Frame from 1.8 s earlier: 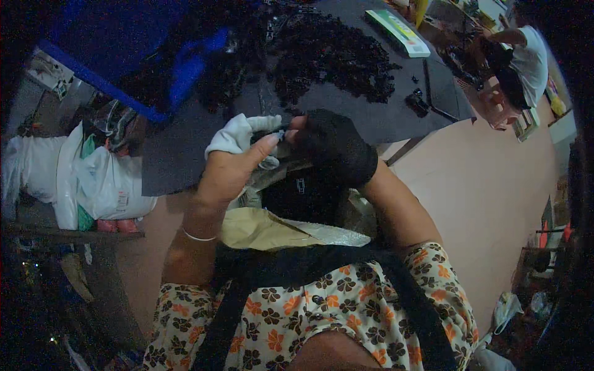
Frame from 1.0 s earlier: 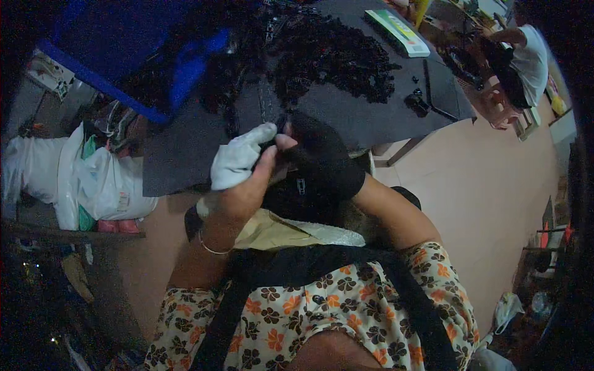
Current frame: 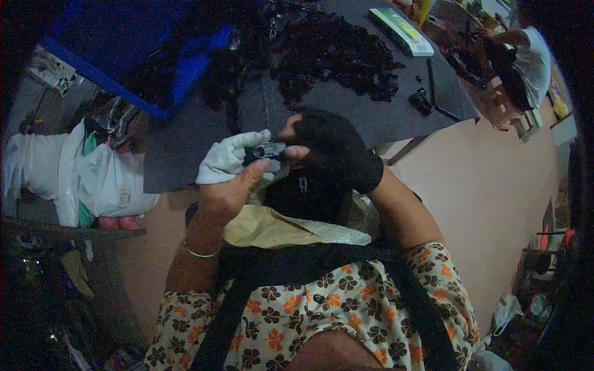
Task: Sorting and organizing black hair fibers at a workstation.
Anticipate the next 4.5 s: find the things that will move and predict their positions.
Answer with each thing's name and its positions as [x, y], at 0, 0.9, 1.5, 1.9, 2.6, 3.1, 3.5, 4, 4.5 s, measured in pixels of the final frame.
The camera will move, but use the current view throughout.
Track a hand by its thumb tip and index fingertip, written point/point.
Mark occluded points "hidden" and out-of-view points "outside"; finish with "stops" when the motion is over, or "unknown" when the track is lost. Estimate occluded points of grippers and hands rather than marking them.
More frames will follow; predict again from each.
black plastic hair clip: [265, 151] [250, 149] [262, 154] [263, 156] [273, 177] hidden hidden hidden hidden
black plastic hair clip: hidden hidden [233, 119] [233, 119] [233, 119] [227, 121] [253, 129] [261, 142] [271, 133]
left hand: [267, 163]/[262, 138] [238, 148]/[247, 130] [261, 160]/[263, 142] [260, 160]/[264, 145] [263, 184]/[260, 172] [235, 122]/[231, 113] [247, 137]/[245, 119] [264, 150]/[261, 129] [272, 154]/[268, 134]
right hand: [287, 152]/[286, 137] [287, 150]/[284, 139] [292, 175]/[278, 164] [289, 180]/[278, 165] [289, 182]/[286, 163] [301, 127]/[299, 117] [285, 138]/[281, 125] [294, 160]/[283, 145] [284, 136]/[288, 136]

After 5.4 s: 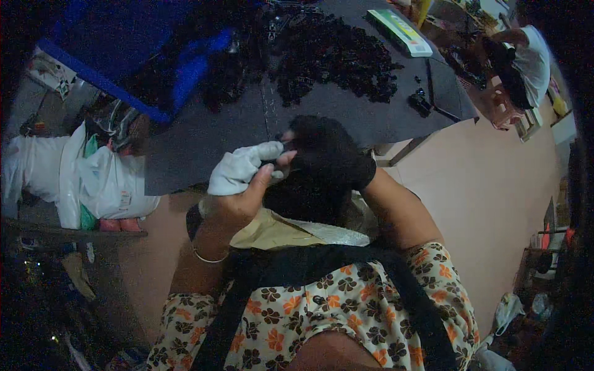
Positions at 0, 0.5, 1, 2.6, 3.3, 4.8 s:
handful of black plastic clips: hidden [229, 62] [269, 82] [268, 93] stops
black plastic hair clip: hidden hidden hidden [271, 133] [268, 153] hidden
left hand: [268, 167]/[273, 147] [228, 70]/[216, 53] [262, 87]/[270, 72] [271, 143]/[273, 119] [266, 159]/[268, 146] [248, 131]/[239, 112]
right hand: [282, 160]/[287, 137] [303, 103]/[300, 77] [308, 107]/[300, 88] [292, 141]/[290, 135] [280, 160]/[281, 138] [301, 117]/[298, 104]

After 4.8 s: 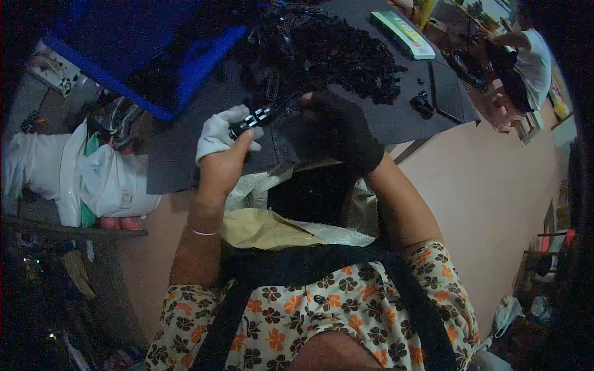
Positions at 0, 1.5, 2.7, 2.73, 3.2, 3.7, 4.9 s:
black plastic hair clip: hidden [251, 111] [269, 142] [269, 142] [267, 150] hidden hidden
left hand: [251, 133]/[242, 113] [246, 125]/[247, 111] [250, 134]/[264, 132] [251, 135]/[263, 133] [265, 153]/[267, 138] [271, 138]/[271, 121] [257, 138]/[257, 123]
right hand: [304, 119]/[301, 106] [309, 120]/[306, 103] [296, 158]/[287, 147] [296, 157]/[288, 146] [286, 156]/[281, 136] [307, 130]/[312, 117] [320, 108]/[315, 96]

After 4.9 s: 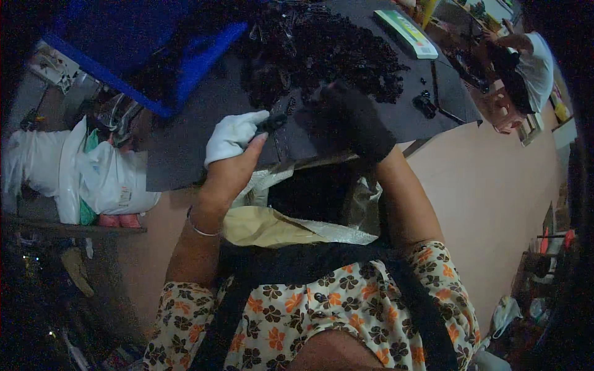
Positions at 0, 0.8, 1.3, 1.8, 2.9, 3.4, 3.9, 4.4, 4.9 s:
black plastic hair clip: [271, 124] [265, 144] [266, 147] [279, 121] [271, 146] [271, 159] hidden hidden hidden
black plastic hair clip: hidden hidden hidden hidden hidden hidden [257, 100] [256, 118] [271, 129]
left hand: [260, 135]/[261, 121] [268, 152]/[268, 136] [258, 156]/[263, 137] [275, 147]/[278, 130] [263, 147]/[266, 134] [263, 162]/[266, 142] [254, 107]/[250, 99] [238, 117]/[247, 108] [256, 130]/[263, 119]
right hand: [325, 106]/[319, 94] [297, 161]/[286, 146] [294, 158]/[286, 144] [285, 133]/[288, 132] [290, 152]/[288, 139] [289, 159]/[290, 144] [296, 127]/[293, 112] [289, 132]/[289, 121] [291, 153]/[285, 139]

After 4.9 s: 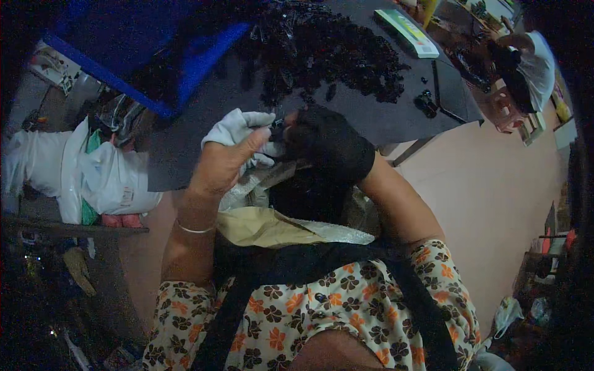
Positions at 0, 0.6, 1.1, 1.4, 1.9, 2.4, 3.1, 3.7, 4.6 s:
black plastic hair clip: [277, 128] [271, 144] hidden hidden hidden hidden hidden hidden hidden
black plastic hair clip: hidden hidden hidden [279, 85] [270, 103] [285, 121] [279, 115] [282, 126] hidden
left hand: [262, 129]/[269, 118] [266, 150]/[269, 135] [260, 106]/[271, 85] [273, 87]/[272, 81] [256, 101]/[262, 90] [274, 120]/[282, 112] [264, 124]/[270, 113] [282, 150]/[286, 133] [252, 89]/[254, 78]
right hand: [297, 152]/[290, 138] [286, 150]/[285, 132] [306, 120]/[311, 106] [302, 115]/[306, 104] [304, 114]/[299, 103] [294, 114]/[294, 110] [300, 119]/[301, 108] [287, 131]/[288, 134] [328, 100]/[325, 86]

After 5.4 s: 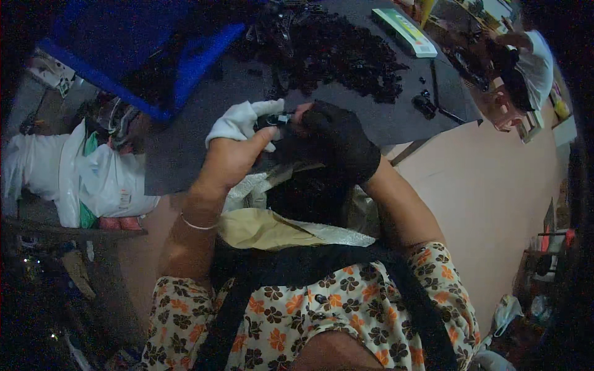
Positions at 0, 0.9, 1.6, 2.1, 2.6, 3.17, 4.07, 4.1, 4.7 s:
black plastic hair clip: [275, 121] [285, 159] hidden hidden hidden hidden hidden hidden hidden
black plastic hair clip: hidden hidden [263, 83] [276, 111] [278, 106] [278, 127] hidden hidden hidden
handful of black plastic clips: hidden hidden hidden hidden hidden hidden [295, 21] [288, 21] [266, 110]
left hand: [273, 129]/[277, 108] [270, 146]/[275, 114] [255, 82]/[258, 69] [271, 120]/[274, 97] [274, 121]/[273, 104] [274, 137]/[273, 121] [298, 24]/[299, 17] [296, 22]/[297, 14] [268, 75]/[291, 61]
right hand: [303, 135]/[295, 123] [297, 156]/[303, 140] [304, 101]/[306, 90] [301, 131]/[293, 114] [301, 119]/[303, 105] [293, 122]/[299, 104] [358, 91]/[364, 76] [359, 88]/[365, 73] [349, 98]/[343, 85]

